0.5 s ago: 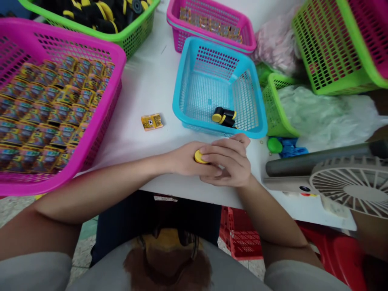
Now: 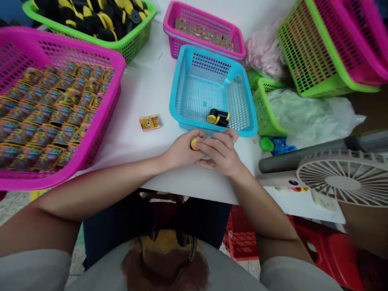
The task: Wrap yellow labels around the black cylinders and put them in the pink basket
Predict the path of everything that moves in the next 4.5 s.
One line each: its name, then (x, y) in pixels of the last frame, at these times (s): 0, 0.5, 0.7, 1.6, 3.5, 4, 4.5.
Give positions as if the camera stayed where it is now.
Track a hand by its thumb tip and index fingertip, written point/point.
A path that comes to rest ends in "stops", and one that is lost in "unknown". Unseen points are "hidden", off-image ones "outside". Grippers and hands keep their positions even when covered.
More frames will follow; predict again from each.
left hand: (205, 152)/(203, 145) (217, 148)/(208, 130) (209, 156)/(211, 143) (211, 167)/(211, 159) unknown
right hand: (193, 158)/(191, 145) (198, 149)/(202, 136) (194, 154)/(193, 145) (195, 166)/(197, 150) (226, 119)/(221, 115) (216, 119)/(221, 118) unknown

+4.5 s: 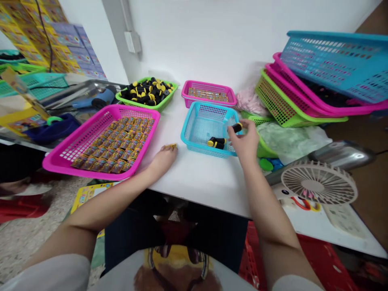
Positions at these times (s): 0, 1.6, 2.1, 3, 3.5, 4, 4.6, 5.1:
black cylinder with yellow cap: hidden (226, 149) (218, 150) (213, 159) (205, 158) (203, 162) stops
yellow printed label sleeve: hidden (213, 158) (210, 156) (211, 165) (203, 162) hidden hidden hidden
left hand: (171, 154)/(175, 151) (210, 157)/(212, 148) (212, 160)/(210, 143) (213, 163)/(210, 147) (214, 164)/(210, 153) (211, 169)/(202, 155) stops

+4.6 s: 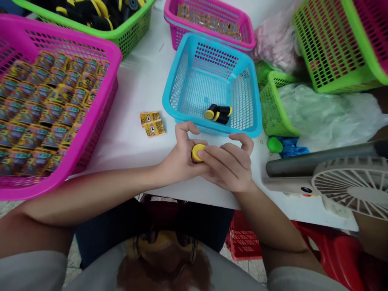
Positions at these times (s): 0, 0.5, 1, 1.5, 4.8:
black cylinder with yellow cap: (198, 154) (197, 152) (197, 153) (159, 157) hidden
left hand: (214, 164)/(198, 143) (214, 161)/(198, 140) (214, 163)/(204, 140) (177, 171)/(160, 154) unknown
right hand: (197, 165)/(193, 157) (195, 164)/(192, 156) (199, 166)/(193, 156) (198, 158)/(205, 174) (175, 169)/(171, 166)

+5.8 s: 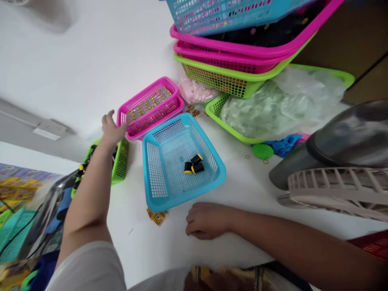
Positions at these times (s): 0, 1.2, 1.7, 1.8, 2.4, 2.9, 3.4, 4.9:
black cylinder with yellow cap: hidden hidden (204, 180) (202, 183) (186, 202) (204, 211) (193, 228) (194, 261)
yellow printed label sleeve: hidden hidden hidden hidden (150, 262) (187, 219) (180, 237) (192, 267)
small stack of flat yellow labels: (159, 218) (161, 215) (179, 270) (180, 274) (170, 250) stops
left hand: (129, 126)/(116, 113) (170, 226)/(169, 213) outside/(187, 270) outside/(185, 271) (148, 279)/(152, 260) (189, 221)/(180, 195) (178, 233)/(162, 220) outside/(185, 217)
right hand: (193, 235)/(191, 236) (200, 190)/(215, 194) (214, 191)/(197, 177) (210, 189)/(198, 183) (186, 217)/(186, 186) (211, 217)/(206, 187) (197, 234)/(191, 209) (207, 286)/(192, 273)

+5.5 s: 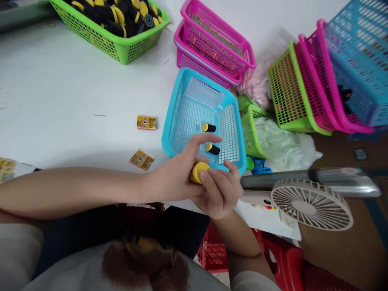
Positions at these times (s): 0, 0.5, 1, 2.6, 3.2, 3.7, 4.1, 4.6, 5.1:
black cylinder with yellow cap: (199, 173) (203, 189) (199, 193) (175, 144) stops
black cylinder with yellow cap: (212, 149) (212, 149) (212, 149) (211, 146) (219, 148) (190, 169) (229, 149) (245, 140) (229, 156)
yellow printed label sleeve: (193, 176) (196, 189) (192, 193) (175, 144) stops
yellow printed label sleeve: hidden hidden hidden hidden hidden hidden (155, 163) (204, 135) (198, 151)
small stack of flat yellow labels: (142, 160) (142, 160) (142, 160) (142, 160) (141, 169) (142, 169) (147, 174) stops
left hand: (206, 187)/(219, 145) (213, 216)/(235, 159) (201, 217)/(240, 179) unknown

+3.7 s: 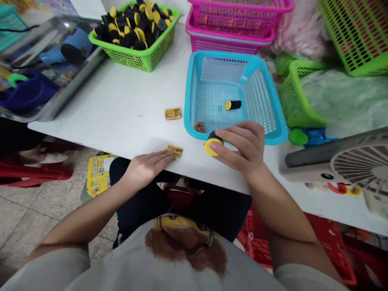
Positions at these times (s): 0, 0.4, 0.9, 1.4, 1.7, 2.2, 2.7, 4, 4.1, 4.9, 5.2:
black cylinder with yellow cap: (213, 144) (251, 113) (271, 97) (248, 116) (245, 122) (233, 121) (225, 122) (213, 134) (210, 134) (210, 148) (208, 149)
yellow printed label sleeve: hidden (180, 138) (224, 109) (218, 124) (218, 125) (215, 122) (217, 124) (208, 138) (206, 140) (203, 148) (202, 150)
left hand: (161, 163)/(174, 158) (174, 142)/(178, 140) (224, 104)/(221, 108) (218, 122)/(221, 117) (217, 118)/(221, 115) (222, 131)/(229, 113) (221, 134)/(235, 94) (227, 149)/(235, 101) (225, 148)/(227, 93) (222, 167)/(246, 111) (220, 168)/(251, 113)
right hand: (202, 146)/(212, 141) (237, 120)/(245, 99) (275, 105)/(275, 80) (253, 123)/(246, 105) (243, 133)/(244, 109) (229, 134)/(232, 108) (231, 128)/(239, 107) (201, 151)/(210, 128) (202, 152)/(206, 135) (214, 161)/(205, 162) (213, 161)/(207, 162)

